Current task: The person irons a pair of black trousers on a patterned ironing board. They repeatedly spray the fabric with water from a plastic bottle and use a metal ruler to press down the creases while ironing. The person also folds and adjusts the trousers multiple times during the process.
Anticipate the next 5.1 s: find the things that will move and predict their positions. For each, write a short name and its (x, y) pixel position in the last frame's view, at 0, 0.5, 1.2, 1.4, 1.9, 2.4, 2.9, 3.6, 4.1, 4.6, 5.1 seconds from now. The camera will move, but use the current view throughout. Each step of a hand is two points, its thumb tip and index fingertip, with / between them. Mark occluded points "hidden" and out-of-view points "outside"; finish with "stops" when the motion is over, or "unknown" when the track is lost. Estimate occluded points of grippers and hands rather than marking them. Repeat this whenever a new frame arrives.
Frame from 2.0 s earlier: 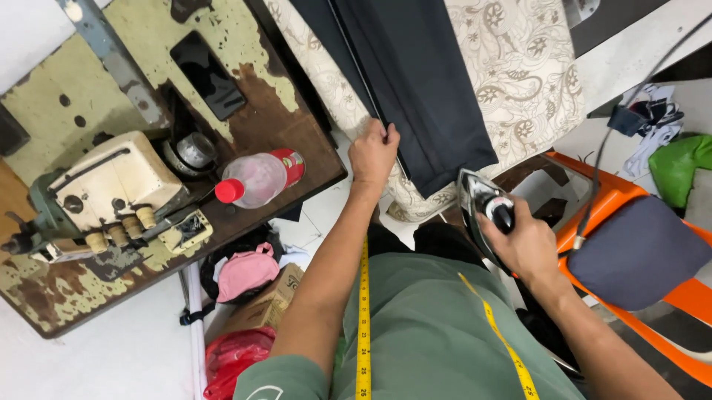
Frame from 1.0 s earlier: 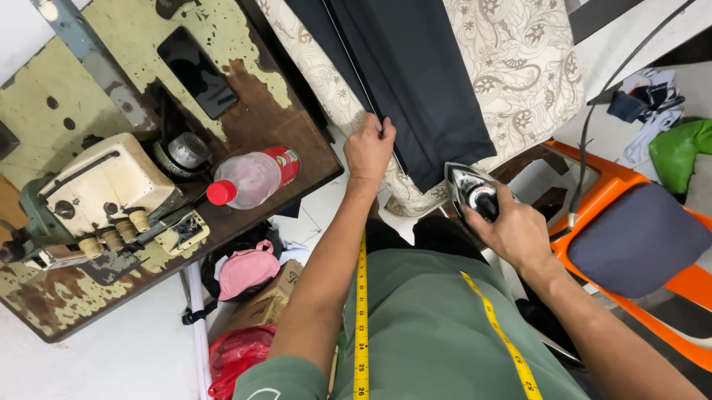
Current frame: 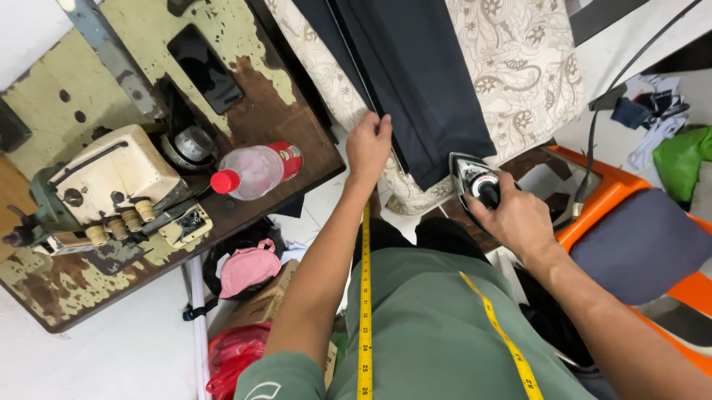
black and chrome clothes iron: (485, 192) (488, 199) (496, 195) (520, 199) (676, 84) (630, 65) (639, 63) stops
long metal ruler: (362, 73) (400, 94) (393, 88) (392, 95) (387, 98) (395, 102) (394, 103) (389, 85) (410, 82) outside outside
black trousers: (409, 67) (409, 67) (409, 67) (409, 67) (409, 67) (409, 67) (409, 67) (409, 67) (409, 67) (396, 58) (428, 108)
left hand: (389, 120)/(382, 133) (424, 134)/(417, 146) (424, 64)/(397, 35) (433, 62)/(400, 39) (436, 60)/(402, 33) (422, 32)/(392, 8) (421, 26)/outside (414, 16)/outside (364, 94)/(347, 80) (401, 149)/(395, 172) (458, 238)/(453, 251)
right hand: (467, 199)/(497, 181) (473, 201)/(501, 183) (482, 202)/(505, 176) (511, 204)/(530, 182) (672, 120)/outside (633, 108)/(640, 117) (420, 170)/(411, 161) (379, 153)/(383, 132) (464, 147)/(463, 149) (489, 100)/(499, 101) (528, 227)/(537, 230)

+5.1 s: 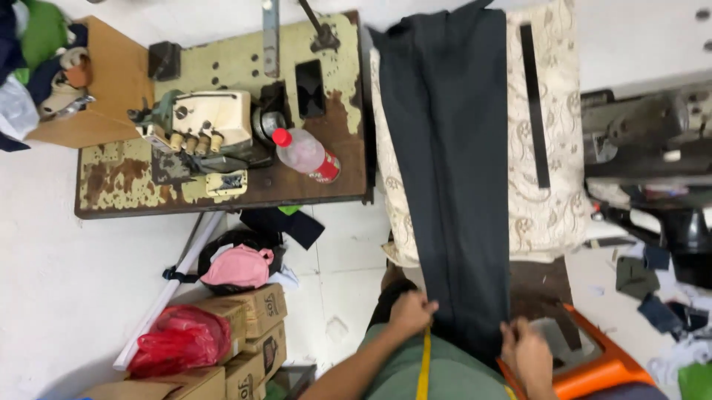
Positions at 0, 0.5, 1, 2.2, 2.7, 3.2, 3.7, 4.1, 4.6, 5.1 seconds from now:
black and chrome clothes iron: (662, 217) (662, 217) (662, 217) (495, 241) (447, 143) (439, 102) (443, 103) (438, 94) stops
black trousers: (456, 178) (450, 128) (456, 127) (458, 139) (464, 119) (463, 126) (466, 124) (461, 119) stops
left hand: (437, 298)/(427, 309) (407, 134)/(410, 122) (409, 77)/(400, 55) (399, 54)/(397, 57) (408, 37)/(404, 31) (410, 23)/(409, 28) (409, 22)/(409, 30) (403, 15)/(403, 26) (397, 5)/(391, 18) (414, 29)/(407, 32)
right hand: (505, 320)/(513, 328) (473, 166)/(480, 169) (453, 52)/(480, 27) (482, 230)/(513, 213) (432, 121)/(453, 109) (423, 74)/(444, 69) (426, 75)/(450, 67) (419, 66)/(443, 61) stops

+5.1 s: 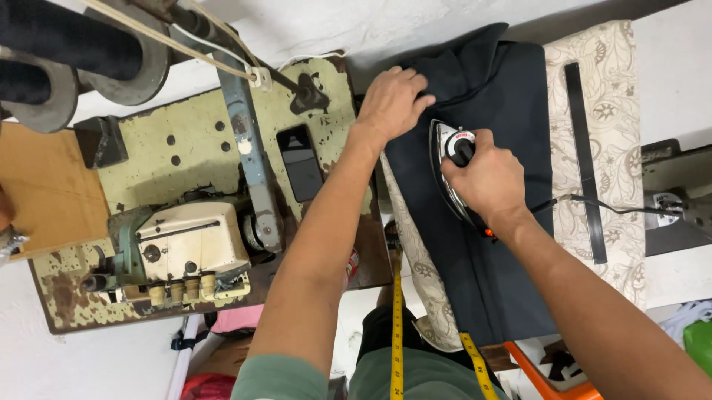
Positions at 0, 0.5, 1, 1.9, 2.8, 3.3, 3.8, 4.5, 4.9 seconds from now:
left hand: (429, 95)/(418, 96) (417, 79)/(427, 76) (402, 100)/(398, 108) (419, 90)/(425, 90) (428, 100)/(428, 110) (430, 81)/(416, 65) (437, 82)/(419, 87) (399, 119)/(383, 118) (395, 120)/(392, 107)

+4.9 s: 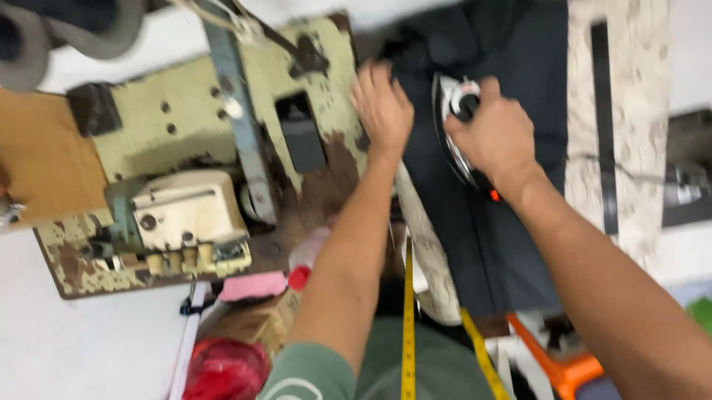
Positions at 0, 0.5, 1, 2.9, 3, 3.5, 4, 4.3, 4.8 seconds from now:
black and chrome clothes iron: (464, 128) (491, 209) (485, 219) outside stops
long metal ruler: (605, 129) (605, 129) (605, 129) (473, 174) (475, 175) (464, 152) (462, 139) (462, 144) (572, 114)
left hand: (397, 81)/(394, 66) (438, 62)/(428, 55) (434, 64)/(424, 62) (478, 169)/(464, 179) (483, 154)/(464, 160) (524, 88)/(501, 51) (541, 79)/(506, 42) (486, 33)/(460, 30) (441, 55)/(451, 58)
right hand: (452, 117)/(481, 103) (476, 216)/(509, 197) (471, 232)/(504, 212) outside/(706, 315) outside (449, 211)/(470, 170) (451, 200)/(468, 171) (458, 192)/(470, 163) (535, 195)/(531, 193)

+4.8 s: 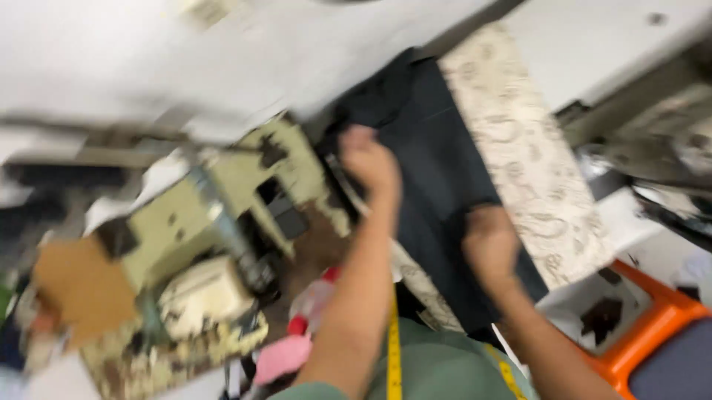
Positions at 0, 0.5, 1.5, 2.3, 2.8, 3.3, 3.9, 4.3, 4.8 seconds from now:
long metal ruler: (479, 157) (576, 120) stops
black trousers: (439, 189) (439, 189) (433, 162) (444, 199) (452, 226) (519, 223) (428, 187) (428, 200) (421, 199)
left hand: (364, 136)/(373, 136) (416, 323)/(417, 297) (496, 259)/(491, 239) (469, 320)/(469, 315) (446, 310)/(447, 314) (476, 204)/(484, 196) (341, 150)/(350, 152) (349, 120)/(329, 121) (503, 314)/(497, 299)
right hand: (478, 217)/(475, 217) (497, 187)/(519, 165) (511, 169)/(545, 128) (478, 322)/(474, 323) (538, 335)/(525, 317) outside (545, 367)/(550, 360) (529, 297)/(538, 309) (520, 337)/(529, 299)

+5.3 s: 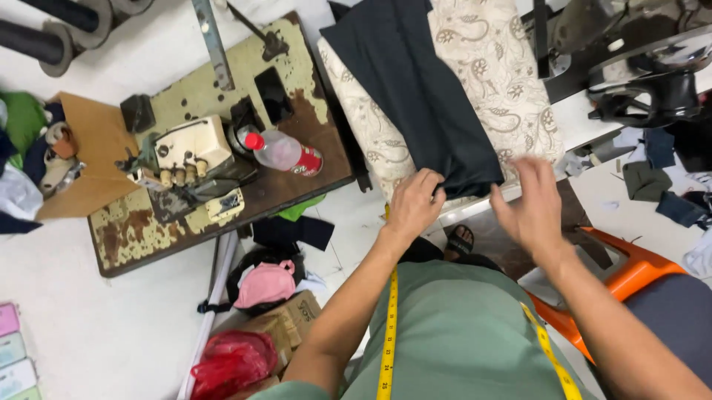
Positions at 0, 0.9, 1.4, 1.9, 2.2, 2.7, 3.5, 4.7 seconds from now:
black trousers: (414, 100) (433, 114) (432, 111) (422, 106) (469, 34) (422, 120) (421, 119) (418, 126)
left hand: (442, 192)/(442, 186) (463, 193)/(457, 170) (396, 91)/(395, 103) (347, 4)/(350, 13) outside (381, 34)/(383, 32) (395, 42)/(395, 47) (345, 5)/(342, 9)
right hand: (495, 197)/(502, 170) (473, 257)/(497, 222) (499, 233)/(511, 253) (502, 226)/(508, 222) (554, 184)/(555, 173) (506, 253)/(500, 267) (501, 249)/(495, 260) (507, 276)/(503, 282)

